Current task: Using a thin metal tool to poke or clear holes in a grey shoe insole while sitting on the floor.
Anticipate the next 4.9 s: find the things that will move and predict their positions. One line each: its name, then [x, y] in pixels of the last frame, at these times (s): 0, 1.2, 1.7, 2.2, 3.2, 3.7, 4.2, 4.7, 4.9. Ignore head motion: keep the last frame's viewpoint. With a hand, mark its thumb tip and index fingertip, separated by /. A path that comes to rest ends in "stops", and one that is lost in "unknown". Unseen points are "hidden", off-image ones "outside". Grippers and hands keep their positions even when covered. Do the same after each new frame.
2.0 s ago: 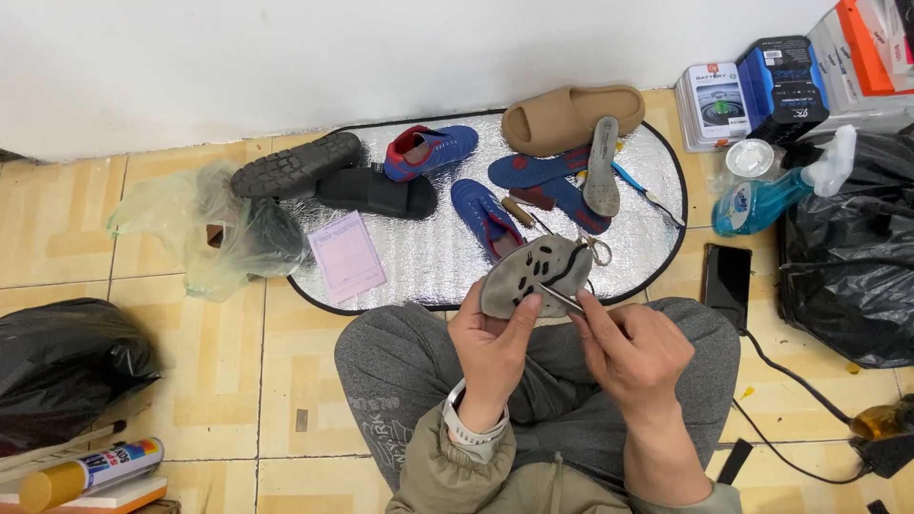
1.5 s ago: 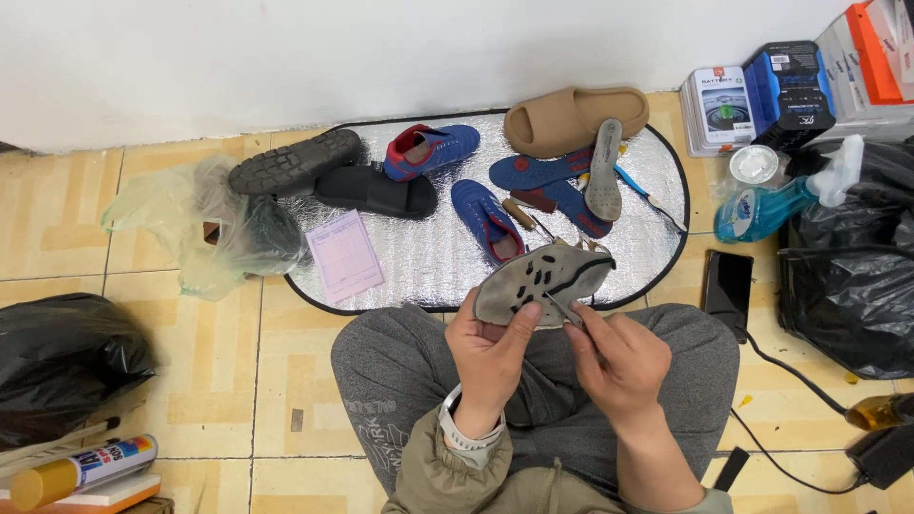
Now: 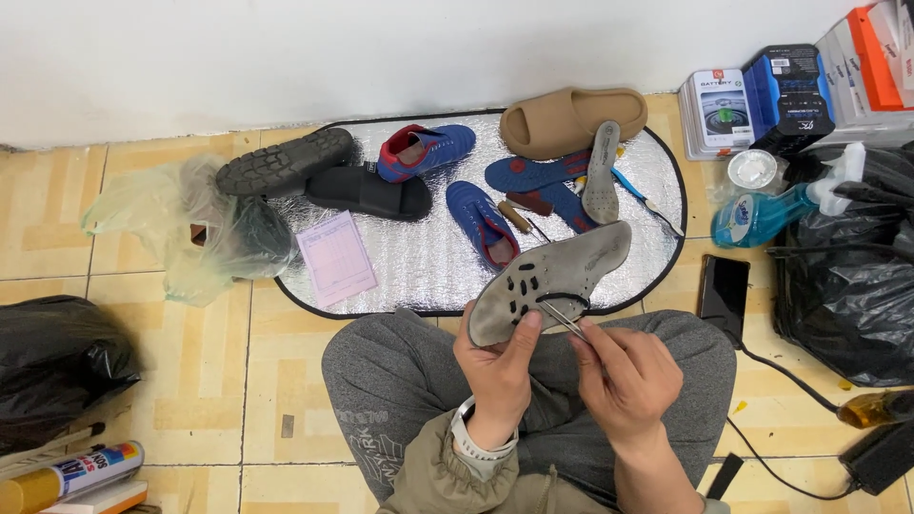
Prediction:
grey perforated insole: [551, 278] [565, 283] [569, 285] [567, 288] [556, 282] [568, 295] [581, 287] stops
metal tweezers: [568, 323] [573, 327] [577, 328] [576, 329] [576, 321] [582, 331] [596, 335] [603, 350] [607, 355]
black shoelace: [566, 297] [578, 302] [583, 302] [584, 302] [578, 293] [590, 307] [601, 302] [603, 307] [603, 313]
left hand: [534, 322]/[516, 303] [544, 324]/[523, 294] [547, 327]/[526, 297] [549, 331]/[525, 302] [531, 320]/[540, 297] [546, 321]/[557, 317] [553, 330]/[562, 335] [553, 338]/[554, 351] [553, 341]/[560, 340]
right hand: [576, 335]/[585, 323] [580, 345]/[587, 331] [590, 353]/[583, 336] [593, 349]/[577, 340] [591, 335]/[593, 321] [618, 335]/[596, 330] [614, 346]/[608, 331] [624, 352]/[607, 361] [624, 346]/[609, 368]

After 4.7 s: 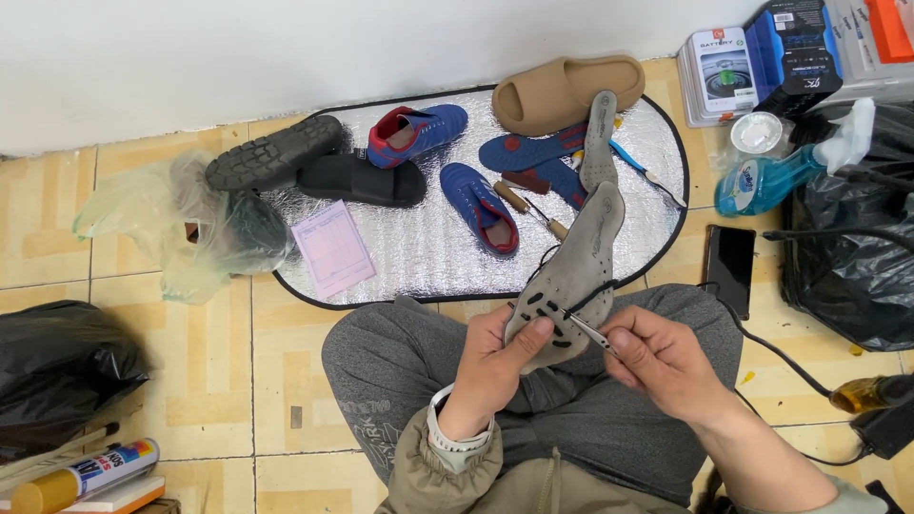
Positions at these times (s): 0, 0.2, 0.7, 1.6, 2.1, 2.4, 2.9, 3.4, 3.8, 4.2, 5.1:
grey perforated insole: [574, 277] [575, 280] [574, 276] [462, 243] [447, 235] [454, 234] [454, 236] [450, 232] [467, 245] [466, 240] [462, 233]
metal tweezers: [596, 337] [600, 341] [592, 338] [593, 265] [574, 272] [563, 275] [546, 282] [578, 349] [519, 339] stops
black shoelace: [594, 293] [595, 298] [591, 296] [530, 246] [523, 240] [524, 240] [524, 242] [513, 270] [498, 253] stops
left hand: [544, 327]/[545, 340] [544, 329]/[552, 328] [535, 323]/[547, 321] [458, 289]/[450, 265] [445, 282]/[433, 266] [452, 284]/[440, 267] [457, 282]/[443, 265] [463, 284]/[447, 261] [477, 307]/[458, 265] [477, 306]/[458, 265] [478, 311]/[462, 275]
right hand: [617, 338]/[600, 347] [617, 332]/[602, 354] [612, 332]/[594, 348] [599, 260]/[594, 264] [553, 277]/[553, 281] [545, 279]/[546, 283] [549, 277]/[550, 279] [600, 339]/[578, 355] [537, 343]/[515, 351] [542, 345]/[520, 356] [539, 342]/[513, 347]

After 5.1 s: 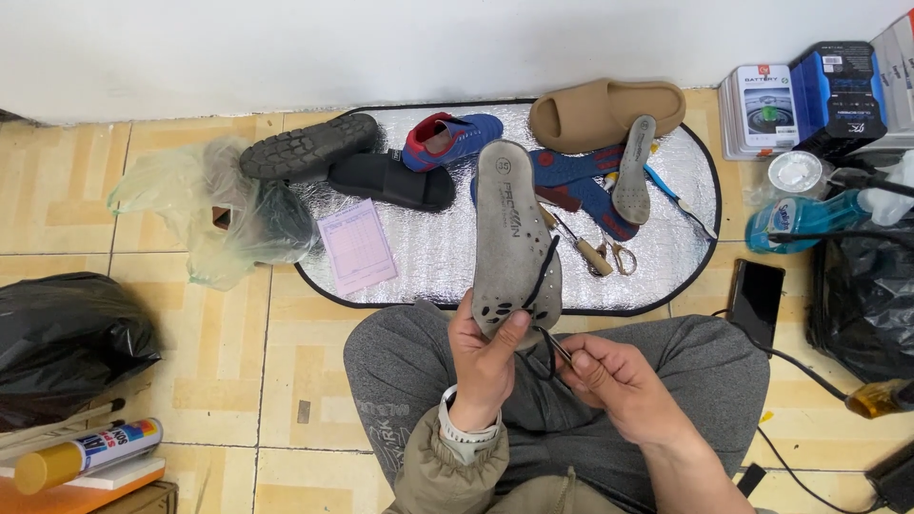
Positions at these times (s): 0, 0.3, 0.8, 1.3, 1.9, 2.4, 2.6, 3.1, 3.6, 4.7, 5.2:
grey perforated insole: [513, 243] [509, 246] [508, 245] [509, 242] [525, 247] [515, 268] [521, 267] [527, 270] [535, 276] [562, 275] [561, 276]
metal tweezers: [561, 351] [564, 353] [563, 353] [562, 351] [557, 337] [589, 335] [581, 329] [584, 332] [603, 326] [584, 339] [602, 346]
black shoelace: [546, 268] [538, 267] [538, 267] [540, 268] [553, 277] [535, 288] [541, 290] [548, 292] [537, 293] [553, 289] [557, 292]
left hand: [522, 321]/[509, 284] [519, 318]/[501, 277] [520, 317]/[502, 276] [520, 319]/[506, 293] [527, 321]/[512, 280] [521, 320]/[507, 284] [524, 323]/[511, 284] [529, 326]/[519, 295] [521, 327]/[515, 277] [523, 327]/[530, 274] [532, 328]/[530, 276]
right hand: [577, 357]/[549, 360] [581, 359]/[553, 366] [579, 358]/[551, 369] [578, 354]/[552, 365] [575, 345]/[547, 350] [604, 349]/[592, 331] [607, 343]/[596, 321] [611, 336]/[588, 316] [617, 340]/[614, 315] [629, 353]/[606, 321] [611, 345]/[593, 316]

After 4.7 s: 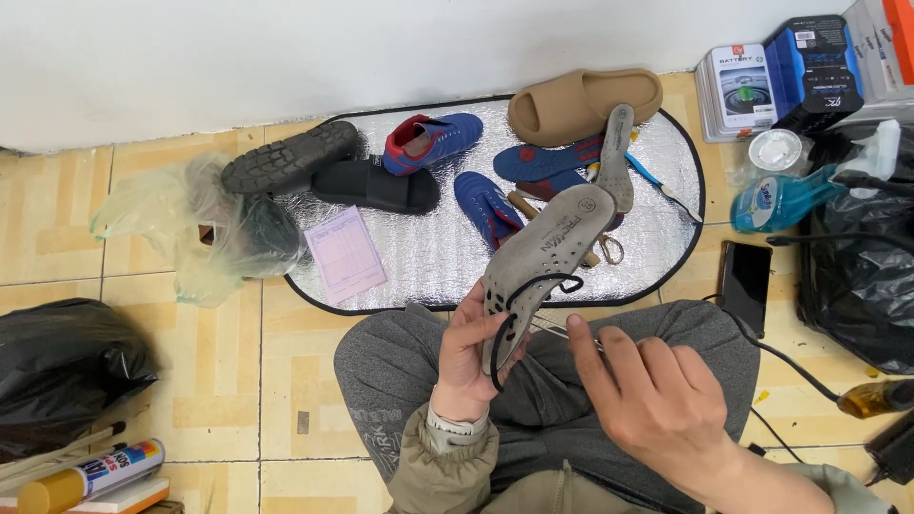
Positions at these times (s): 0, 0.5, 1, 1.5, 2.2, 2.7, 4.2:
grey perforated insole: [540, 268] [538, 269] [533, 272] [491, 246] [521, 138] [514, 156] [536, 186]
metal tweezers: [560, 331] [578, 336] [587, 329] [612, 286] [580, 211] [586, 217] [623, 243]
black shoelace: [531, 283] [535, 285] [536, 287] [512, 256] [544, 166] [534, 175] [551, 194]
left hand: [504, 322]/[509, 269] [512, 323]/[508, 271] [515, 324]/[508, 267] [510, 286]/[496, 238] [526, 195]/[507, 161] [521, 204]/[502, 175] [533, 216]/[523, 190]
right hand: [605, 342]/[580, 312] [587, 335]/[567, 307] [591, 317]/[581, 305] [637, 298]/[627, 282] [601, 216]/[594, 196] [598, 231]/[586, 224] [591, 244]/[585, 234]

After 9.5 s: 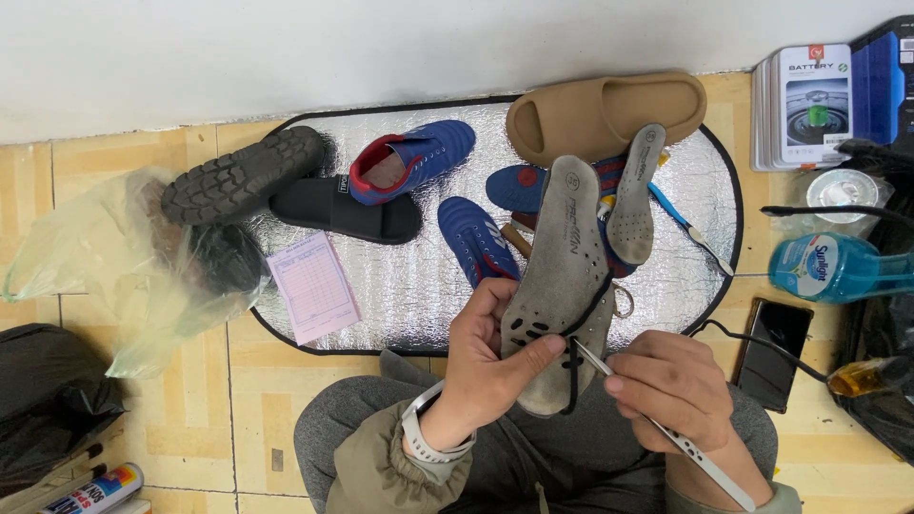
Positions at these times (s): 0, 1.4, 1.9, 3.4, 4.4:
grey perforated insole: [561, 283] [563, 285] [563, 284] [566, 289] [560, 438]
metal tweezers: [663, 425] [664, 425] [657, 434] [667, 432] outside
black shoelace: [586, 314] [587, 318] [587, 316] [592, 322] [588, 454]
left hand: [556, 345]/[537, 302] [558, 348]/[540, 306] [555, 348]/[537, 305] [560, 354]/[541, 312] [566, 508]/[560, 507]
right hand: [613, 400]/[607, 385] [613, 389]/[607, 382] [609, 403]/[604, 388] [609, 389]/[608, 382] outside

